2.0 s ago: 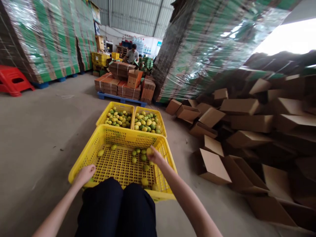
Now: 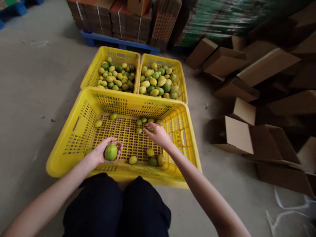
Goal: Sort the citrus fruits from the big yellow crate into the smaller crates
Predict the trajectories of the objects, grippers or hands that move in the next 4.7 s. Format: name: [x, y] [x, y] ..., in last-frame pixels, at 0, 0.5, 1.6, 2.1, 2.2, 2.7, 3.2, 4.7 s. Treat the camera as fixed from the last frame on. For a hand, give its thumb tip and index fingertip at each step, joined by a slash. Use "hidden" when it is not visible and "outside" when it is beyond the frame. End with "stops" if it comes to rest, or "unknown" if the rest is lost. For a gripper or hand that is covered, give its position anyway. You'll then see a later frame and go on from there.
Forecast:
light green bumpy lemon: [111, 152] [109, 148] hidden hidden hidden hidden [101, 120] [103, 123]
large dark green lemon: [150, 128] [150, 127] [159, 115] [157, 109] [162, 108] [152, 107] [138, 115] [145, 121]
left hand: [118, 140]/[120, 142] [107, 143]/[111, 141] [141, 128]/[130, 92] [134, 128]/[124, 93] [129, 127]/[123, 85] [125, 128]/[116, 84] [102, 91]/[119, 112] [104, 91]/[122, 107]
right hand: [142, 129]/[143, 127] [149, 131]/[151, 124] [183, 98]/[153, 111] [163, 110]/[157, 95] [148, 119]/[184, 83] [145, 123]/[164, 87] [143, 112]/[140, 103] [156, 104]/[148, 107]

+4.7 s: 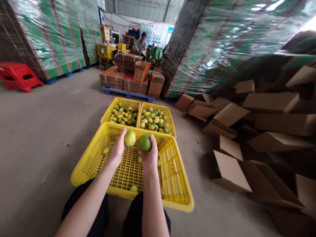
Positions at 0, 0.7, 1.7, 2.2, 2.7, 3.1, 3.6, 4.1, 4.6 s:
light green bumpy lemon: [130, 138] [128, 131] [125, 136] [118, 134] [116, 136] [127, 130] [132, 128] [132, 136] [128, 139]
large dark green lemon: [145, 143] [142, 139] [144, 142] [143, 143] [143, 141] [162, 140] [154, 141] [146, 142] [148, 141]
left hand: [127, 127]/[133, 135] [126, 129]/[130, 130] [124, 125]/[130, 130] [114, 131]/[119, 126] [113, 134]/[120, 132] [135, 137]/[124, 123] [130, 134]/[124, 121] [132, 129]/[135, 132] [127, 131]/[132, 132]
right hand: [149, 134]/[146, 136] [143, 135]/[142, 135] [148, 136]/[146, 136] [150, 135]/[142, 134] [147, 133]/[142, 136] [152, 140]/[177, 134] [154, 142]/[166, 136] [153, 135]/[146, 136] [157, 134]/[149, 136]

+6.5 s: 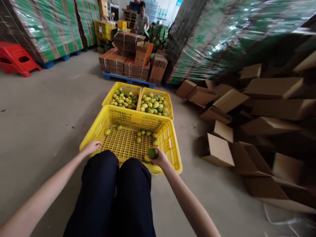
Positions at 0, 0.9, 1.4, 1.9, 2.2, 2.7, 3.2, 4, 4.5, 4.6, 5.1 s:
round yellow lemon: [108, 132] [108, 132] [108, 132] [116, 126] [120, 123] [129, 118] [130, 116] [132, 111] [134, 117] [130, 120] [124, 122]
oval yellow lemon: [147, 158] [147, 158] [147, 158] [147, 160] [147, 161] [146, 127] [146, 128] [156, 117] [146, 119] [141, 121] [139, 124]
left hand: [99, 147]/[102, 148] [91, 143]/[96, 145] [110, 146]/[111, 147] [108, 137]/[112, 133] [109, 136]/[111, 130] [131, 124]/[130, 115] unknown
right hand: [151, 148]/[152, 149] [162, 132]/[161, 131] [149, 150]/[150, 149] [141, 157]/[143, 154] [143, 156]/[144, 155] [143, 130]/[147, 126] [138, 133]/[144, 122] [151, 121]/[156, 115] [148, 122]/[149, 117] [145, 120]/[141, 119] [141, 120]/[140, 118]

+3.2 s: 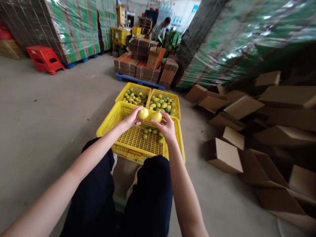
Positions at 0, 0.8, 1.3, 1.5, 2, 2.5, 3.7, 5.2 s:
round yellow lemon: [142, 109] [146, 102] [147, 107] [143, 111] [137, 112] hidden [140, 113] [141, 111]
oval yellow lemon: [157, 117] [165, 110] [157, 112] [152, 113] [150, 116] [142, 116] [154, 117] [153, 115]
right hand: [150, 121]/[155, 113] [161, 114]/[166, 109] [159, 114]/[159, 111] [156, 112]/[153, 112] [152, 113]/[151, 112] [138, 115]/[141, 113] [155, 112]/[154, 116] [158, 112]/[153, 113]

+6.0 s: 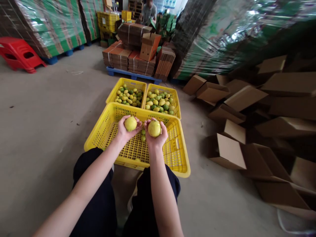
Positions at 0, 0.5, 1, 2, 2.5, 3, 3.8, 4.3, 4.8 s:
round yellow lemon: [130, 124] [136, 123] [143, 120] [140, 120] [139, 129] [145, 119] [139, 121] [130, 129] hidden
oval yellow lemon: [154, 128] [151, 127] [158, 127] [161, 126] [166, 138] [160, 125] [161, 125] [165, 134] [158, 133]
left hand: [131, 116]/[134, 118] [132, 114]/[136, 111] [136, 116]/[144, 113] [134, 111]/[143, 112] [129, 112]/[141, 125] [140, 113]/[145, 109] [137, 115]/[141, 114] [134, 120]/[133, 119] [123, 132]/[121, 132]
right hand: [161, 121]/[155, 119] [161, 123]/[157, 120] [167, 123]/[163, 120] [172, 122]/[167, 119] [177, 127]/[168, 134] [169, 122]/[165, 118] [171, 123]/[166, 120] [169, 128]/[168, 129] [160, 127]/[160, 128]

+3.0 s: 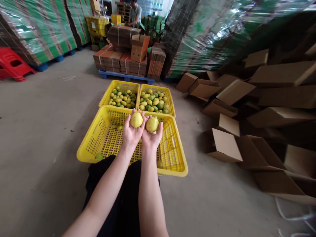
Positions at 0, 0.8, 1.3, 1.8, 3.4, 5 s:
round yellow lemon: [136, 120] [131, 122] [122, 131] hidden hidden hidden
oval yellow lemon: [152, 124] [153, 124] [159, 133] [151, 132] hidden hidden
left hand: [130, 114]/[135, 109] [128, 116]/[132, 115] [126, 121]/[125, 120] [116, 135]/[114, 135] [119, 144]/[120, 140] [112, 144]/[111, 144]
right hand: [160, 121]/[156, 117] [163, 122]/[157, 119] [161, 127]/[160, 128] [153, 126]/[153, 127] unknown

